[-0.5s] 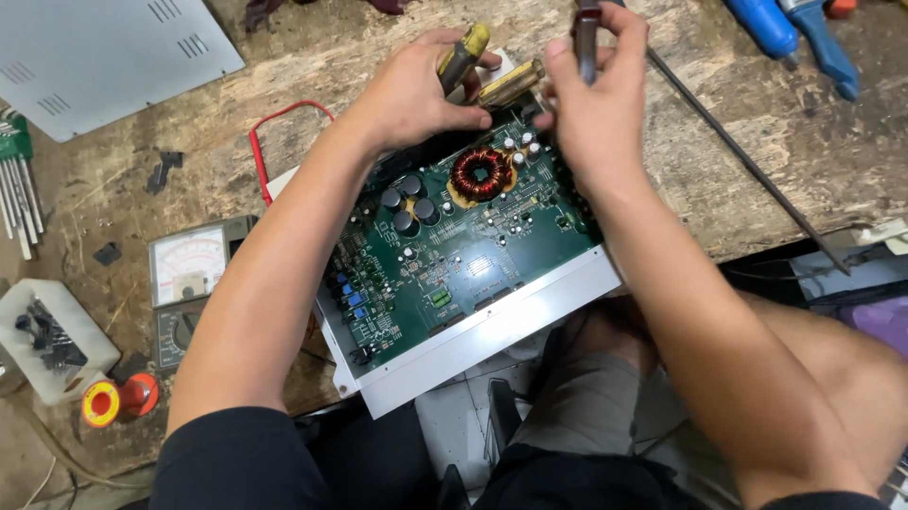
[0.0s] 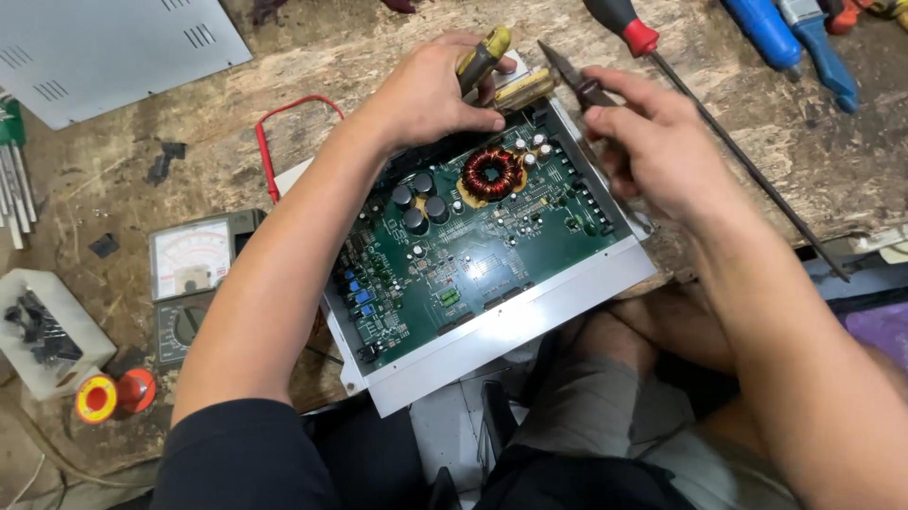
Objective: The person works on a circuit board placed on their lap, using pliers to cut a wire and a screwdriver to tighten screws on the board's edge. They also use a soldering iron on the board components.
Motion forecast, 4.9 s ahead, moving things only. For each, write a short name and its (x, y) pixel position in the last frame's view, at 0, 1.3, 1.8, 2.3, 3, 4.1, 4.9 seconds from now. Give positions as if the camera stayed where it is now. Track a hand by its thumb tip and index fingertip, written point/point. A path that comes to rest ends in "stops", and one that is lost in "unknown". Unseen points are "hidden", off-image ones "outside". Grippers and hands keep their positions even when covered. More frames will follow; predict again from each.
dark red-handled pliers: (585, 89) (636, 96) (664, 59) (645, 85) (641, 78) (635, 79) hidden
left hand: (505, 126)/(508, 78) (503, 125)/(506, 75) (506, 124)/(504, 76) (503, 121)/(499, 82) (497, 122)/(493, 91) (500, 112)/(489, 79) (491, 96)/(465, 92)
right hand: (614, 101)/(618, 51) (621, 68)/(624, 45) (643, 43)/(653, 23) (637, 78)/(638, 43) (635, 57)/(656, 15) (630, 79)/(641, 37) (525, 81)/(512, 66)

